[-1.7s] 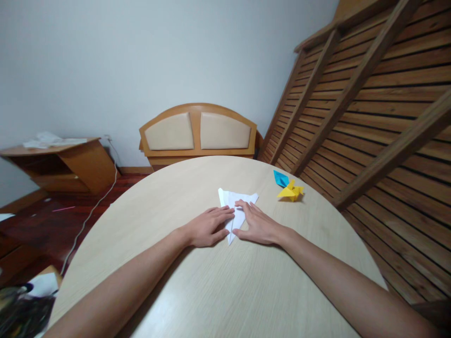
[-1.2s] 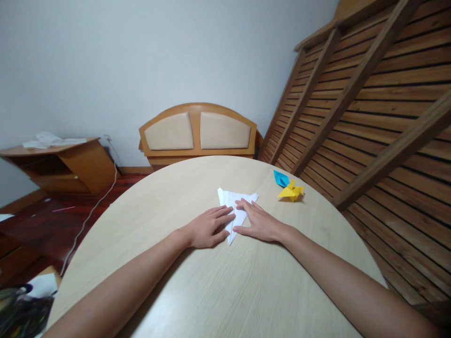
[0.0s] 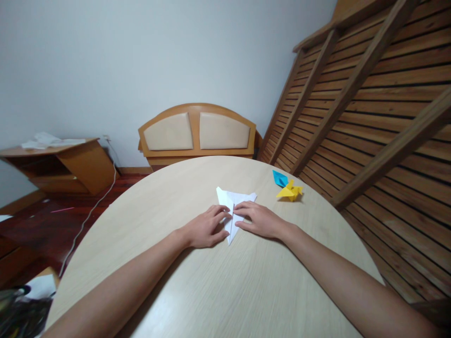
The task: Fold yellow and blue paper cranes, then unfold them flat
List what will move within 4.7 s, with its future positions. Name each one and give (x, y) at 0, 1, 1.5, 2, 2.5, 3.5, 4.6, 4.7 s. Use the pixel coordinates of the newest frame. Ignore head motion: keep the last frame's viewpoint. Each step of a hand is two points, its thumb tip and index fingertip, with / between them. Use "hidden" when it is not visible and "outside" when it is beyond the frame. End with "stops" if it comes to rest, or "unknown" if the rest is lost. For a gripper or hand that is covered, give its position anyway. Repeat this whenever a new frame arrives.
white folded paper airplane: (234, 210) (234, 210) (232, 209) (231, 209) (229, 210) (221, 209) (218, 211) (218, 212)
left hand: (228, 234)/(234, 220) (228, 235)/(238, 222) (229, 234)/(238, 221) (229, 233)/(237, 220) (228, 233)/(237, 220) (228, 223)/(227, 218) stops
right hand: (236, 224)/(230, 216) (241, 210)/(243, 193) (243, 205)/(239, 201) (234, 233)/(235, 201) (240, 215)/(239, 193) (231, 232)/(226, 212) (241, 211)/(241, 211) (242, 210)/(242, 211)

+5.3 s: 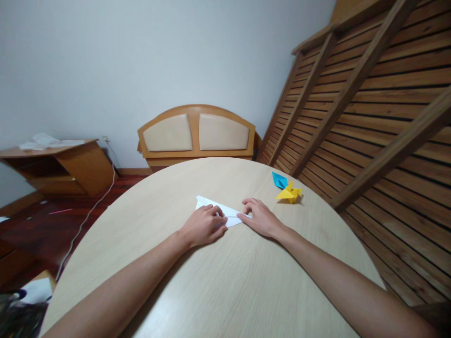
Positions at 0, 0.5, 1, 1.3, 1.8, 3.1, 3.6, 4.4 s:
left hand: (227, 228)/(227, 225) (227, 229)/(227, 225) (227, 228)/(226, 226) (227, 226)/(224, 225) (226, 222)/(228, 221) (225, 223)/(223, 223) (224, 223)/(225, 223) (229, 229)/(231, 212)
right hand: (239, 215)/(244, 217) (239, 215)/(240, 215) (238, 215)/(239, 214) (238, 215)/(236, 215) (238, 217)/(236, 219) (236, 221)/(234, 223) (237, 221)/(233, 223) (236, 223)/(226, 215)

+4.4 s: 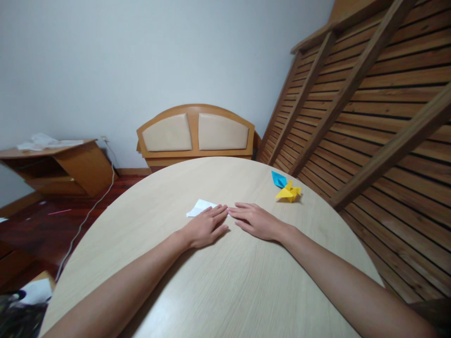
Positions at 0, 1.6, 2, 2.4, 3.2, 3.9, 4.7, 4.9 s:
white folded paper airplane: (213, 210) hidden (213, 210) (215, 210) (214, 210) (217, 210) (221, 213) (222, 213)

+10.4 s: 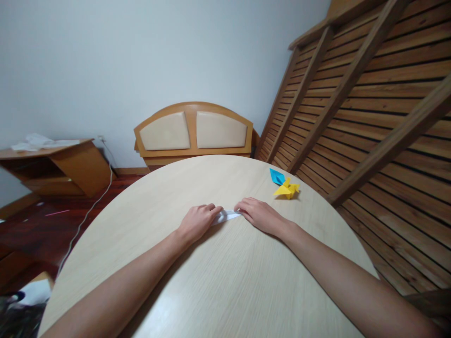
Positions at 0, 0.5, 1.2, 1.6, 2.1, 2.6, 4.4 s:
white folded paper airplane: (221, 216) (221, 216) (221, 215) (218, 214) (215, 213) (212, 209) (213, 209)
left hand: (216, 216)/(221, 213) (215, 218)/(225, 213) (219, 219)/(225, 216) (220, 218)/(224, 216) (220, 222)/(224, 218) (222, 219)/(226, 209) (226, 222)/(228, 208)
right hand: (241, 212)/(235, 214) (241, 213)/(236, 215) (240, 213)/(236, 215) (240, 213)/(236, 216) (241, 213)/(235, 215) (227, 230)/(225, 207) (250, 216)/(256, 219)

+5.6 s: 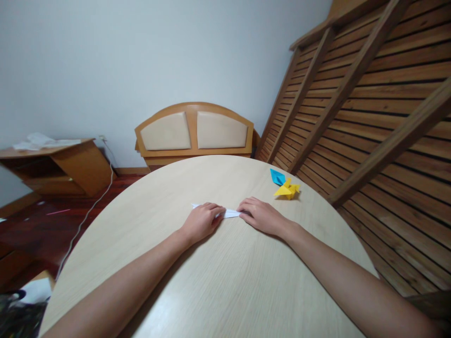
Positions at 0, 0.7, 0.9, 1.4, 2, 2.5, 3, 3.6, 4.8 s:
left hand: (223, 215)/(228, 213) (221, 217)/(226, 215) (223, 217)/(226, 217) (227, 220)/(226, 222) (225, 218)/(223, 221) (218, 212)/(217, 216) (210, 206)/(211, 208) (228, 217)/(226, 219) (222, 215)/(222, 217)
right hand: (240, 214)/(236, 215) (239, 215)/(239, 217) (238, 216)/(239, 218) (230, 221)/(234, 223) (232, 220)/(235, 222) (238, 216)/(240, 218) (244, 212)/(246, 215) (230, 218)/(233, 220) (235, 217)/(235, 218)

